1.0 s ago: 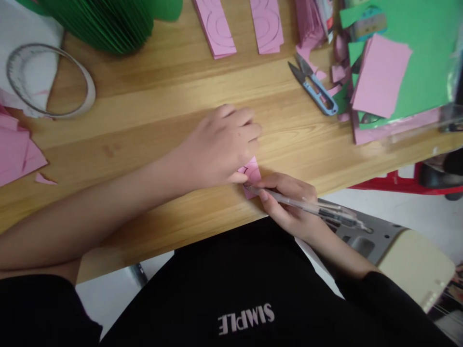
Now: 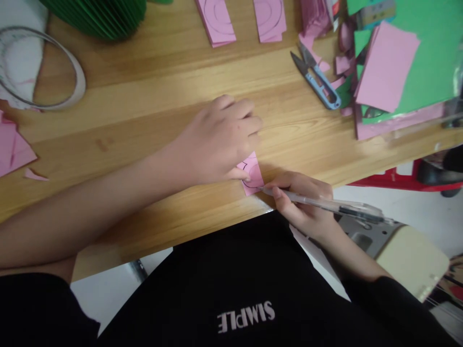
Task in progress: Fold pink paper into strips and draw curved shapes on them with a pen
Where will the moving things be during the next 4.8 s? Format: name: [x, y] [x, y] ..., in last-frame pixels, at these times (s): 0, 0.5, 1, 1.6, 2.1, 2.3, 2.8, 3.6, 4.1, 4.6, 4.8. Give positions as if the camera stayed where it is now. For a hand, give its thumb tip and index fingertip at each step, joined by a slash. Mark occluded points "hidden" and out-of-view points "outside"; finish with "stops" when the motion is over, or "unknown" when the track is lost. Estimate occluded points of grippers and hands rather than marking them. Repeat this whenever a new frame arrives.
clear white pen: [324, 204] [335, 201] [336, 198] [335, 198] [335, 198] [335, 197] [338, 197] [329, 201] [334, 193] [331, 193] [330, 194]
left hand: [257, 167]/[242, 153] [257, 168]/[240, 149] [260, 165]/[243, 150] [258, 169]/[243, 149] [266, 167]/[246, 149] [265, 169]/[243, 148] [263, 168]/[244, 148] stops
right hand: [272, 189]/[268, 196] [280, 186]/[274, 194] [283, 185]/[275, 191] [282, 184]/[274, 190] [284, 183]/[275, 188] [284, 183]/[274, 189] [286, 182]/[276, 188] [278, 186]/[271, 194] [284, 176]/[275, 182] [281, 177]/[272, 183] [278, 179]/[270, 184]

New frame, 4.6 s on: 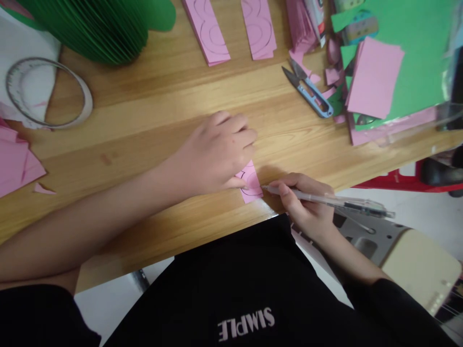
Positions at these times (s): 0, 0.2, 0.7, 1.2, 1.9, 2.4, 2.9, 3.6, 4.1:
clear white pen: [327, 200] [325, 201] [313, 201] [311, 197] [314, 193] [317, 192] [312, 195] stops
right hand: [278, 185]/[270, 191] [275, 187]/[268, 192] [264, 189]/[256, 191] [260, 184]/[255, 185] [269, 177]/[262, 177] [273, 175]/[266, 175] [267, 179]/[260, 178] [268, 183]/[262, 193] [265, 185]/[256, 186]

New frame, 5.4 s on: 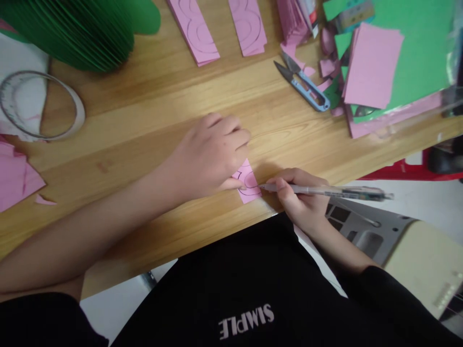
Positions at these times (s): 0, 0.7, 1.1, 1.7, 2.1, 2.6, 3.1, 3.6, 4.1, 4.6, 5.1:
clear white pen: [324, 191] [288, 231] [282, 230] [312, 199] [257, 140] [271, 123] hidden hidden [375, 29] [346, 31] [381, 30]
pink paper strip with drawn curves: [246, 178] [244, 176] [237, 170] [238, 168] [239, 171] [243, 175] [235, 33] outside [263, 49] [208, 16] [189, 16]
pink 3-shaped paper template: [243, 183] [248, 182] [252, 184] [285, 152] [286, 159] stops
left hand: [250, 176]/[237, 155] [250, 203]/[251, 164] [243, 200]/[236, 163] [241, 197]/[229, 155] [241, 198]/[225, 153] [243, 202]/[226, 154] [207, 91]/[220, 138] [264, 83]/[258, 132] [291, 73]/[274, 106] [229, 27]/[230, 44] [259, 99]/[262, 70]
right hand: [276, 178]/[268, 188] [264, 224]/[260, 198] [259, 229]/[254, 203] [289, 177]/[282, 159] [240, 136]/[222, 125] [241, 136]/[229, 108] unknown

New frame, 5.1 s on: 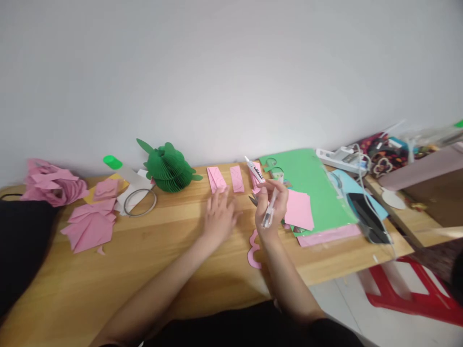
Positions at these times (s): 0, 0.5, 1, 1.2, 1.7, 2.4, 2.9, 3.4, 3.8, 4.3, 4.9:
clear white pen: [270, 207] [312, 220] [306, 216] [307, 216] [321, 214] [308, 244] [253, 214] [256, 213] [276, 215] [263, 225] [261, 228]
plain pink paper sheet: [299, 209] [299, 209] [297, 205] [297, 207] [299, 208] [266, 213] [208, 189] [213, 186] [207, 217] [203, 237] [200, 241]
left hand: [239, 213]/[242, 200] [228, 207]/[219, 189] [226, 206]/[215, 189] [225, 206]/[216, 189] [224, 206]/[216, 189] [239, 204]/[244, 214] [207, 197]/[219, 183] [227, 209]/[212, 150] [219, 198]/[229, 181] [218, 199]/[234, 197] [219, 199]/[227, 217]
right hand: [264, 189]/[269, 183] [296, 206]/[317, 201] [294, 215]/[311, 204] [297, 217]/[313, 204] [313, 203]/[318, 201] [282, 217]/[293, 216] [227, 197]/[235, 186] [225, 184]/[244, 178] [235, 186]/[264, 174] [228, 199]/[247, 185] [226, 200]/[246, 189]

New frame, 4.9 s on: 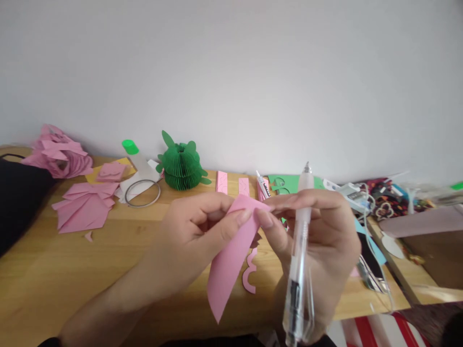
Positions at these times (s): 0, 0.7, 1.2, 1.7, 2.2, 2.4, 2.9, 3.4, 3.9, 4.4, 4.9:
clear white pen: [300, 254] [300, 255] [297, 254] [297, 254] [299, 242] [307, 239] [315, 233] [314, 225] [322, 226] [321, 230] [329, 255]
plain pink paper sheet: [232, 254] [231, 251] [232, 257] [231, 268] [235, 247] [238, 235] [247, 228] [251, 216] [255, 214] [251, 214] [236, 232]
left hand: [253, 211]/[255, 233] [254, 211]/[252, 233] [253, 218]/[251, 237] [240, 204]/[237, 222] [262, 219]/[262, 215] [260, 217]/[258, 219] [253, 207]/[252, 218] [252, 202]/[253, 210] [252, 201]/[253, 206] [251, 199]/[248, 204] [240, 213]/[237, 220]
right hand: [258, 213]/[286, 208] [257, 218]/[290, 210] [259, 217]/[286, 213] [256, 219]/[284, 218] [262, 211]/[293, 207] [267, 207]/[301, 203] [276, 200]/[307, 197] [279, 193]/[310, 192] [284, 192]/[315, 191] [285, 193]/[321, 196] [278, 214]/[312, 208]

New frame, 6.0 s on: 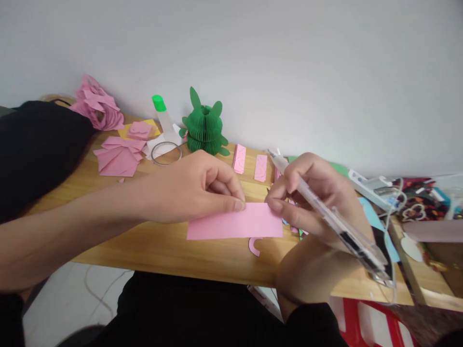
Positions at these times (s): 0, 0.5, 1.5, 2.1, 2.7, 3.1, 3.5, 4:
clear white pen: [327, 214] [300, 221] [302, 218] [309, 204] [296, 203] [329, 264] [216, 295] [251, 274]
plain pink paper sheet: [235, 222] [235, 225] [245, 221] [253, 212] [237, 203] [207, 233] [186, 256] [225, 231]
left hand: [247, 206]/[241, 214] [244, 207]/[239, 214] [224, 206]/[220, 221] [221, 202]/[216, 206] [229, 182]/[218, 205] [191, 224]/[173, 243] [193, 240]/[177, 264] [215, 246]/[221, 230]
right hand: [268, 204]/[294, 194] [249, 208]/[271, 197] [248, 203]/[274, 192] [264, 195]/[287, 181] [252, 192]/[275, 184] [276, 236]/[300, 231] [210, 276]/[205, 287] [237, 264]/[245, 251]

